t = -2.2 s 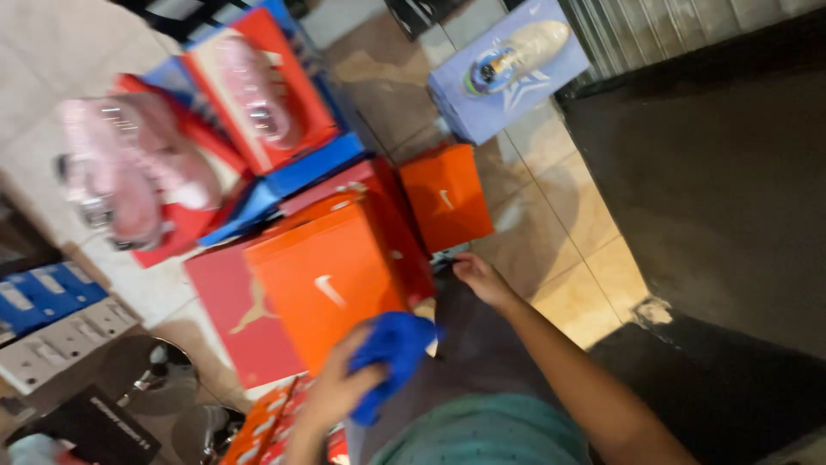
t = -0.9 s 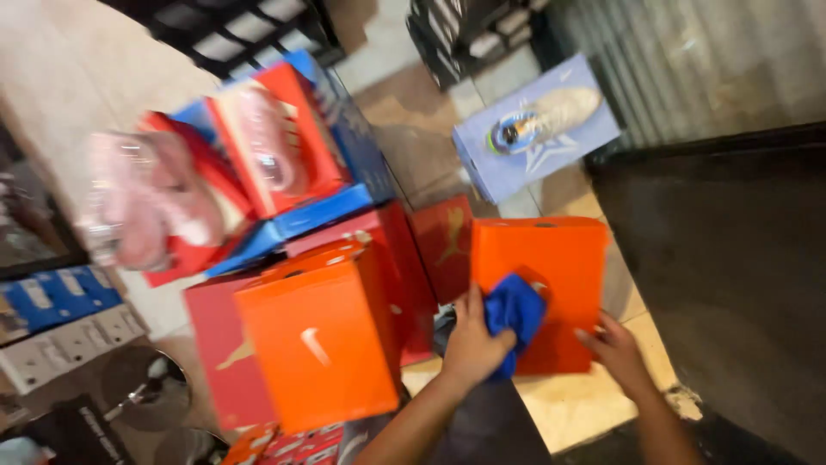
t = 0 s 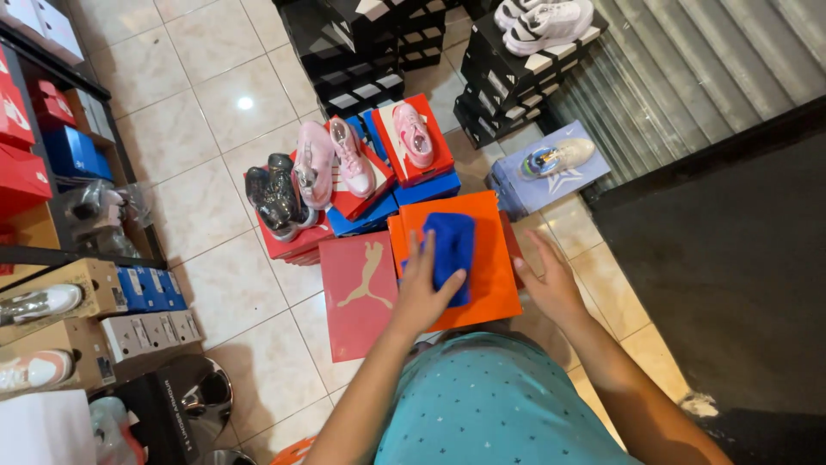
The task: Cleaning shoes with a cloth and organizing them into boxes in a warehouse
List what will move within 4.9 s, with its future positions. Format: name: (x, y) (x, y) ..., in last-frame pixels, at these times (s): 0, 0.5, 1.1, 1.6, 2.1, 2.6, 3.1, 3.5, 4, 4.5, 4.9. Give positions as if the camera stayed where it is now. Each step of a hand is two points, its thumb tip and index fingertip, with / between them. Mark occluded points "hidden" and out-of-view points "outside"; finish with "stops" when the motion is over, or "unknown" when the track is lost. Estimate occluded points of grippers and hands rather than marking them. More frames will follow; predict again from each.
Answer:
blue cleaning cloth: (449, 252) (451, 241) (421, 221) (432, 206) (459, 200) (469, 207) (483, 207) (472, 251) (497, 236) (499, 249) (500, 259)
orange Nike shoebox: (460, 261) (452, 247) (448, 250) (446, 248) (450, 238) (457, 236) (467, 237) (462, 243) (460, 242) (458, 236) (451, 232)
left hand: (455, 270)/(426, 230) (414, 258)/(397, 251) (418, 263)/(399, 257) (411, 261)/(394, 253) (408, 251)/(400, 243) (414, 248)/(406, 237) (381, 258)/(393, 251) (415, 250)/(405, 236) (430, 239)/(402, 232) (433, 230)/(405, 231) (424, 227)/(398, 228)
right hand: (512, 262)/(521, 231) (442, 262)/(427, 240) (398, 208)/(402, 195) (414, 192)/(425, 187) (458, 223)/(440, 203) (465, 230)/(449, 208) (473, 226)/(461, 204) (476, 274)/(456, 255) (492, 216)/(496, 213) (492, 231)/(498, 225) (493, 241)/(499, 239)

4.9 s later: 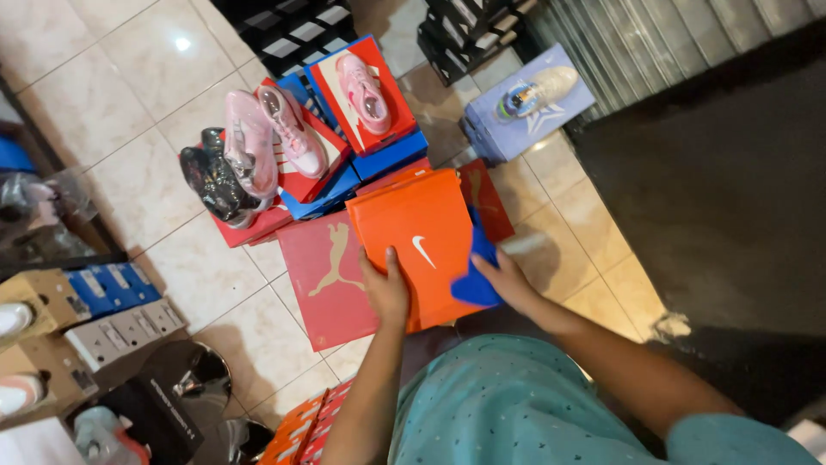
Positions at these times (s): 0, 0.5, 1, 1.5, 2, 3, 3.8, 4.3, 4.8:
blue cleaning cloth: (478, 273) (434, 308) (412, 345) (412, 243) (380, 222) (387, 226) (346, 195) (377, 298) (511, 222)
orange Nike shoebox: (421, 251) (405, 243) (405, 248) (423, 261) (420, 264) (423, 247) (421, 249) (419, 244) (460, 249)
left hand: (390, 249)/(362, 248) (376, 247)/(342, 241) (374, 251)/(340, 245) (382, 267)/(366, 253) (374, 267)/(359, 257) (401, 243)/(370, 225) (349, 208)/(362, 209) (378, 307)/(383, 310) (525, 235)/(508, 200)
right hand: (468, 256)/(476, 247) (443, 297)/(431, 293) (428, 321)/(415, 317) (412, 252)/(392, 223) (362, 231)/(355, 209) (433, 256)/(448, 193) (430, 255)/(444, 198) (429, 249)/(440, 191) (552, 251)/(545, 209)

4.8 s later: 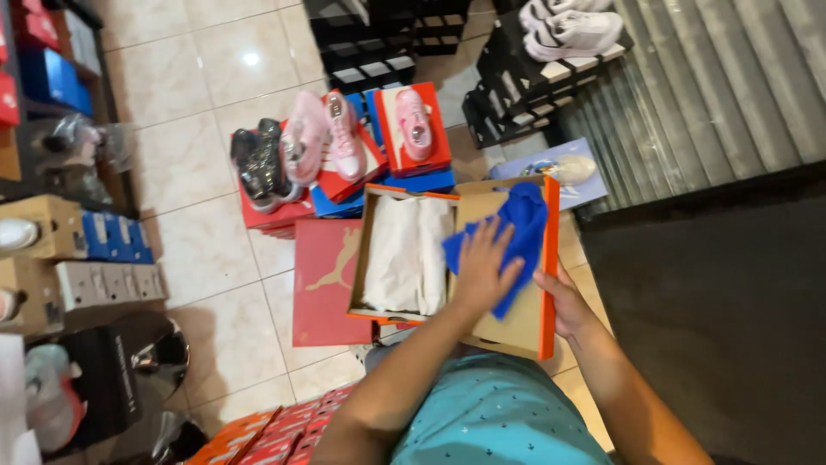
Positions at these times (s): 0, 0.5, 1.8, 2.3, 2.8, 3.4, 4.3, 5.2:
blue cleaning cloth: (506, 243) (523, 224) (549, 271) (504, 300) (328, 357) (378, 318) (400, 300) (465, 239)
orange Nike shoebox: (454, 262) (460, 273) (464, 262) (464, 264) (435, 261) (440, 261) (339, 283) (339, 283)
left hand: (515, 256)/(507, 224) (552, 240)/(547, 211) (567, 300)/(572, 274) (499, 317)/(511, 290) (329, 329)/(334, 332) (391, 279)/(381, 269) (388, 293)/(390, 270) (454, 307)/(456, 307)
right hand: (537, 283)/(539, 247) (574, 278)/(554, 254) (581, 253)/(562, 240) (534, 269)/(538, 233) (378, 282)/(400, 236) (445, 260)/(470, 244) (498, 295)/(487, 253) (465, 229)/(465, 226)

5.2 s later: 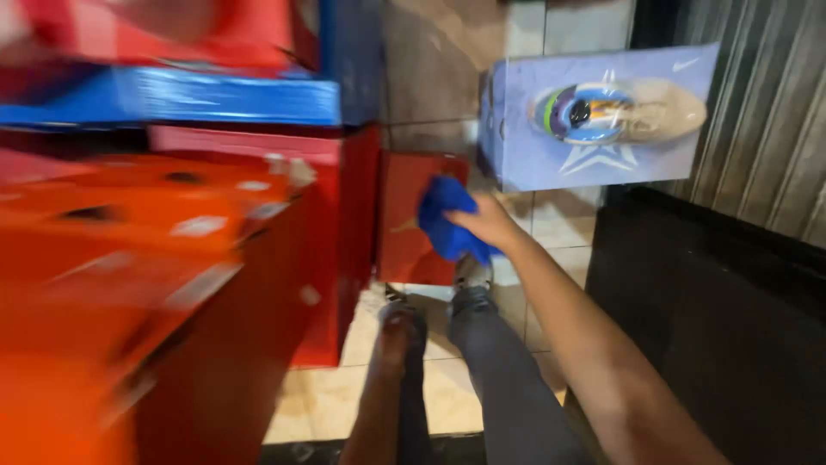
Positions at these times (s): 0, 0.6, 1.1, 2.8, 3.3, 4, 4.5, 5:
blue cleaning cloth: (450, 220) (427, 232) (623, 455) outside outside outside outside outside
red Puma shoebox: (419, 218) (393, 251) outside outside outside outside outside outside
left hand: (395, 312)/(400, 310) (374, 293)/(376, 301) outside outside outside outside outside outside
right hand: (449, 221)/(455, 205) (409, 219)/(424, 205) (612, 463)/(595, 397) unknown

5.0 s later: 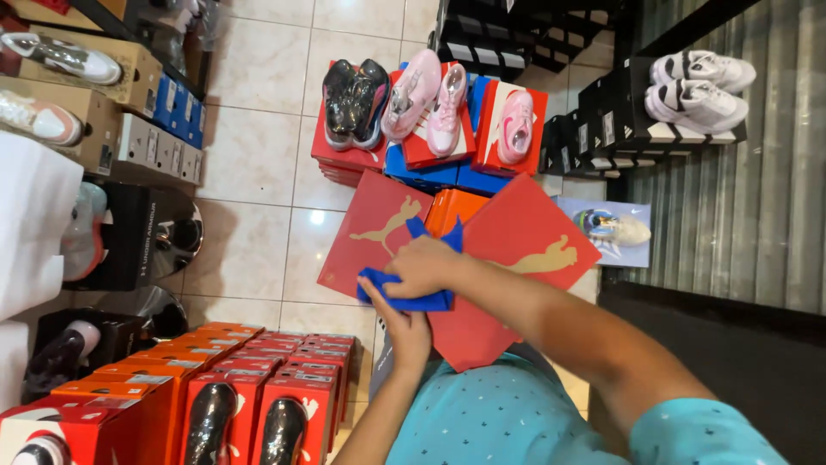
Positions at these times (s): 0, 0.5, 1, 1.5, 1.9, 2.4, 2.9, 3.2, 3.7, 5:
blue cleaning cloth: (416, 274) (464, 245) (477, 287) (484, 292) (539, 223) (554, 262) (526, 239) (462, 308) (469, 337) (484, 203)
red Puma shoebox: (497, 271) (493, 269) (502, 262) (510, 274) (498, 292) (463, 265) (462, 251) (466, 244) (476, 258) (466, 296)
left hand: (418, 301)/(366, 279) (413, 288)/(402, 280) (425, 291)/(412, 286) (423, 299)/(414, 286) (419, 314)/(405, 303) (410, 243)/(383, 244) (422, 224)/(397, 236) (418, 226)/(396, 238) (438, 242)/(423, 226) (416, 262)/(406, 240)
right hand: (395, 288)/(405, 276) (456, 283)/(440, 254) (469, 322)/(456, 286) (479, 333)/(466, 292) (536, 209)/(530, 200) (567, 259)/(552, 249) (557, 226)/(538, 225) (481, 277)/(472, 276) (465, 312)/(477, 320) (439, 237)/(445, 196)

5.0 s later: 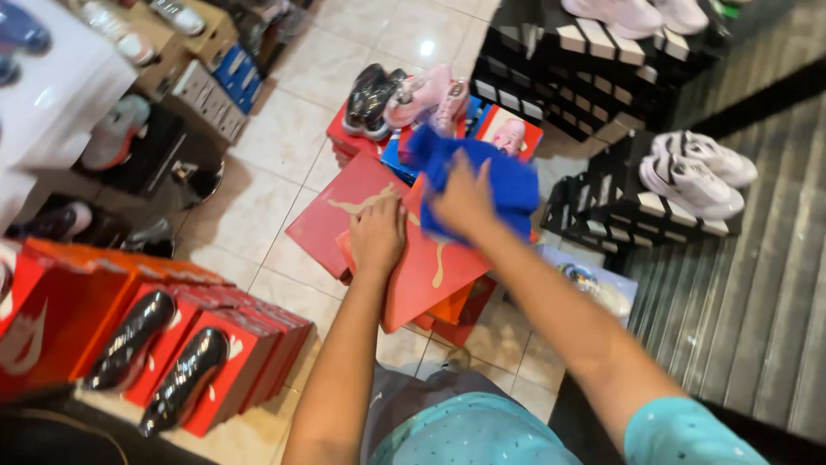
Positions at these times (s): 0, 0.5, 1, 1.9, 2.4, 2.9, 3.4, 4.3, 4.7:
blue cleaning cloth: (475, 185) (497, 190) (449, 249) (434, 279) (407, 278) (561, 371) (571, 364) (573, 338) (555, 365)
red Puma shoebox: (432, 252) (430, 246) (483, 220) (484, 215) (497, 253) (532, 325) (529, 327) (541, 328) (533, 327)
left hand: (399, 207)/(396, 187) (352, 201)/(359, 179) (502, 265)/(491, 229) (417, 254)/(423, 256) (398, 284)/(399, 269) (612, 389)/(626, 346) (599, 425)/(638, 410) (619, 392)/(635, 357) (566, 439)/(596, 413)
right hand: (425, 192)/(441, 163) (442, 211)/(467, 175) (505, 188)/(510, 153) (506, 186)/(520, 153) (531, 199)/(554, 161) (683, 354)/(671, 327) (671, 380)/(646, 360) (669, 369)/(645, 356) (673, 373)/(644, 352)

